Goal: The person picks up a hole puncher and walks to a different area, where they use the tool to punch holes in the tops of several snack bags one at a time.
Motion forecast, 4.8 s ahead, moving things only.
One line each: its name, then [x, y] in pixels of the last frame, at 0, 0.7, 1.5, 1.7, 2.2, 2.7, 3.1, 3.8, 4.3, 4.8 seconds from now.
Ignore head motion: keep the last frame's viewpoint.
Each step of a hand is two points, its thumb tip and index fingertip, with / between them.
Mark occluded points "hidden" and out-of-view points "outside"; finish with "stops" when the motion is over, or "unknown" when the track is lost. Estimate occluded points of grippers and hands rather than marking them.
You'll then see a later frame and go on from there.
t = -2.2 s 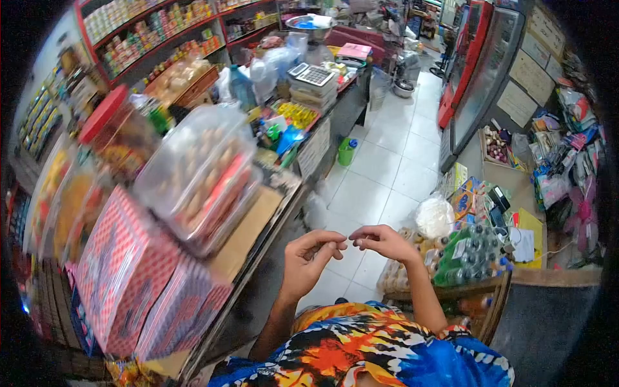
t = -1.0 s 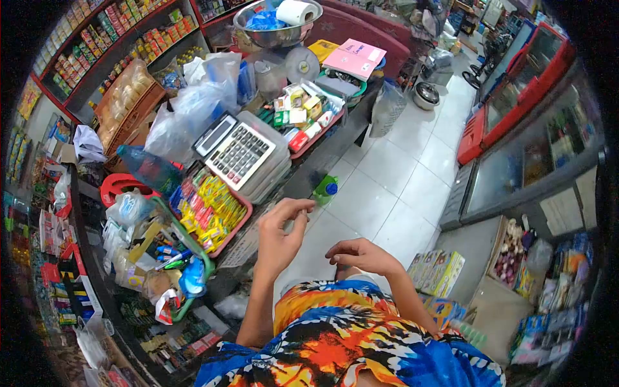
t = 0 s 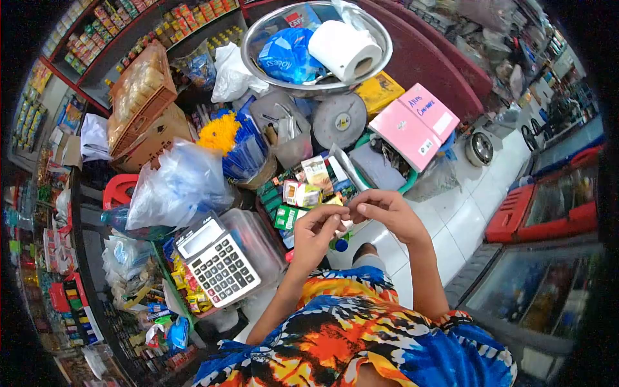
metal hole puncher: hidden hidden hidden hidden [361, 207] [361, 305] [357, 337] outside outside outside
white toilet paper roll: [344, 50] [344, 50] [344, 37] [345, 47] [345, 46] [345, 46] [345, 46] [345, 46] hidden hidden
left hand: [337, 216]/[344, 208] [312, 83]/[316, 72] [323, 65]/[327, 54] [315, 51]/[313, 36] [346, 202]/[319, 196] [385, 300]/[334, 291] [382, 335]/[332, 337] outside outside outside
right hand: [361, 206]/[351, 207] [392, 51]/[383, 23] [374, 33]/[369, 9] [378, 42]/[372, 14] [399, 202]/[363, 176] [379, 300]/[363, 286] [372, 324]/[362, 322] outside outside outside

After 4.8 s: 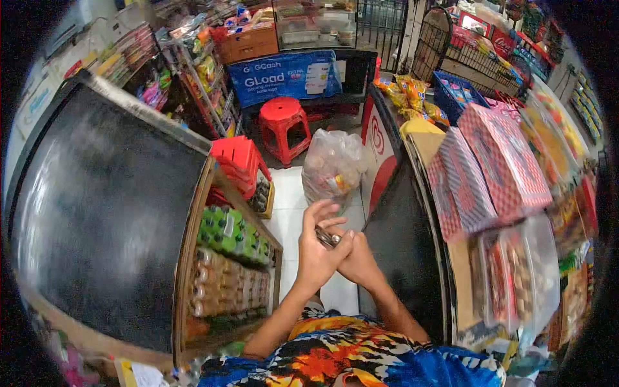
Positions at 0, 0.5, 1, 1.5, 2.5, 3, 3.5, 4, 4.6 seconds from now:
metal hole puncher: [327, 237] [322, 116] [326, 70] [340, 65] [348, 72] [335, 122] [326, 145] [329, 180] [325, 181]
large clear plastic bag of goods: [335, 166] [335, 166] [335, 166] [335, 166] [335, 166] [341, 167] [331, 169] [328, 181] [334, 215]
left hand: [352, 235]/[329, 202] [333, 111]/[329, 97] [332, 67]/[332, 57] [344, 62]/[347, 58] [353, 64]/[355, 66] [348, 104]/[354, 109] [340, 133]/[342, 136] [352, 146]/[349, 148] [353, 180]/[360, 183]
right hand: [326, 248]/[324, 232] [321, 125]/[321, 117] [321, 75]/[321, 72] [338, 69]/[338, 68] [348, 71]/[352, 71] [337, 120]/[337, 124] [328, 140]/[324, 147] [334, 177]/[326, 176] [328, 176]/[323, 181]

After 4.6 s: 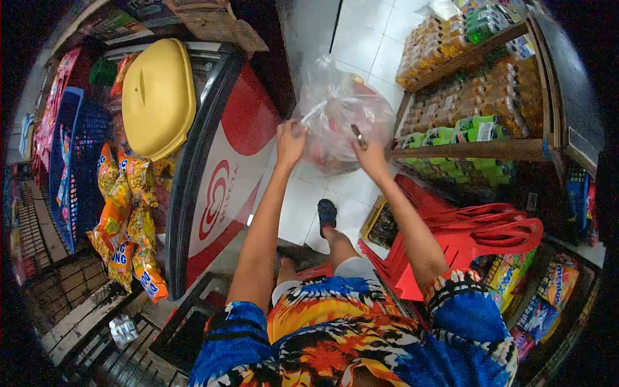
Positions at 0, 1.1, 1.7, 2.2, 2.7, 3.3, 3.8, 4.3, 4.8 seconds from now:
metal hole puncher: [359, 137] [263, 324] [252, 309] [240, 306] [220, 316] [214, 311] [206, 308] [170, 325] [103, 279]
red plastic stool: hidden [323, 315] [322, 322] [323, 318] [315, 314] [305, 274] [297, 262] [203, 361] hidden
left hand: [305, 130]/[295, 122] [268, 328]/[270, 325] [258, 313]/[260, 309] [246, 310]/[247, 305] [223, 319]/[225, 312] [218, 315]/[220, 307] [211, 312]/[214, 303] [170, 340]/[172, 331] [105, 274]/[92, 263]
right hand: [352, 142]/[357, 143] [317, 320]/[316, 322] [320, 324]/[320, 326] [325, 322]/[327, 327] [321, 316]/[326, 322] [309, 266]/[316, 269] [296, 271]/[303, 264] [180, 314]/[177, 308] [114, 292]/[93, 268]

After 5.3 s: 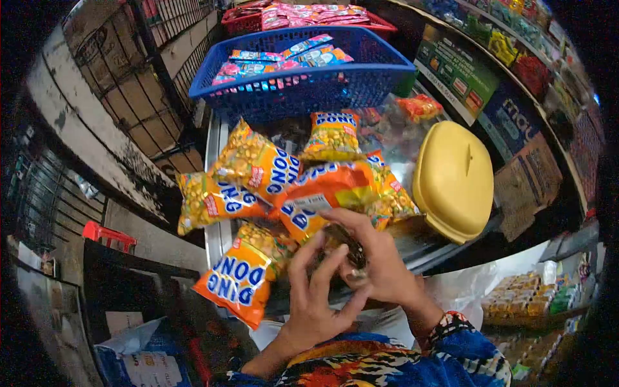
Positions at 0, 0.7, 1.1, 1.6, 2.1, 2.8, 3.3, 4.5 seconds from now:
metal hole puncher: [348, 252] [397, 238] [384, 242] [378, 240] [374, 249] [364, 242] [368, 249] [382, 108]
left hand: [367, 285]/[337, 246] outside outside unknown
right hand: [337, 265]/[329, 214] [367, 248]/[366, 236] [358, 256]/[357, 243] [354, 253]/[353, 240] [353, 264]/[350, 248] [350, 258]/[348, 247] [352, 264]/[350, 250] [357, 125]/[355, 99]

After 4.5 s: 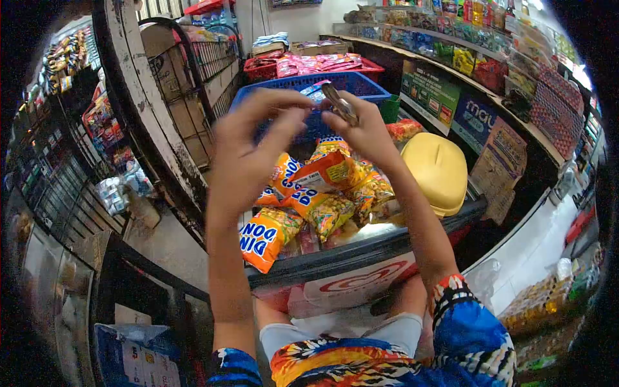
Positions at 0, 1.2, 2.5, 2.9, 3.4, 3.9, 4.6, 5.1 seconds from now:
metal hole puncher: [339, 104] [322, 136] [341, 107] [339, 113] [344, 114] [341, 119] stops
orange Ding Dong snack bag: [326, 171] [263, 154] [295, 153] [313, 154] [324, 154] [326, 155] stops
left hand: [298, 116]/[305, 104] [241, 121]/[249, 110] [285, 123]/[286, 132] [309, 134]/[308, 138] [317, 140]/[315, 141] [321, 141]/[318, 138] stops
right hand: [326, 113]/[327, 103] [297, 148]/[288, 153] [356, 71]/[333, 79] [371, 74]/[340, 71] [384, 73]/[356, 62] [389, 73]/[349, 71] [385, 75]/[358, 75] [385, 73]/[353, 77]

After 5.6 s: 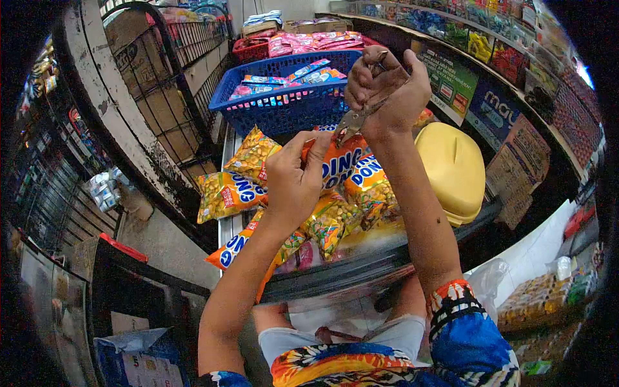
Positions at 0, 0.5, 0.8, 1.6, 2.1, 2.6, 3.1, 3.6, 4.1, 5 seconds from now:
metal hole puncher: [354, 118] [353, 117] [353, 118] [319, 103] [322, 98] [333, 102] stops
orange Ding Dong snack bag: [336, 164] [334, 163] [331, 160] [316, 161] [310, 157] [315, 154] [318, 155] stops
left hand: [326, 138]/[327, 138] [324, 135]/[323, 135] [339, 140]/[330, 131] [311, 134]/[302, 119] [311, 133]/[295, 114] [302, 131]/[296, 129] [305, 131]/[301, 130] stops
right hand: [412, 49]/[371, 57] [411, 56]/[368, 58] [405, 51]/[374, 63] [362, 21]/[316, 39] [368, 31]/[334, 38] [385, 40]/[353, 40] [387, 41]/[357, 45] [385, 41]/[361, 47] [395, 29]/[358, 47] [398, 39]/[353, 43]

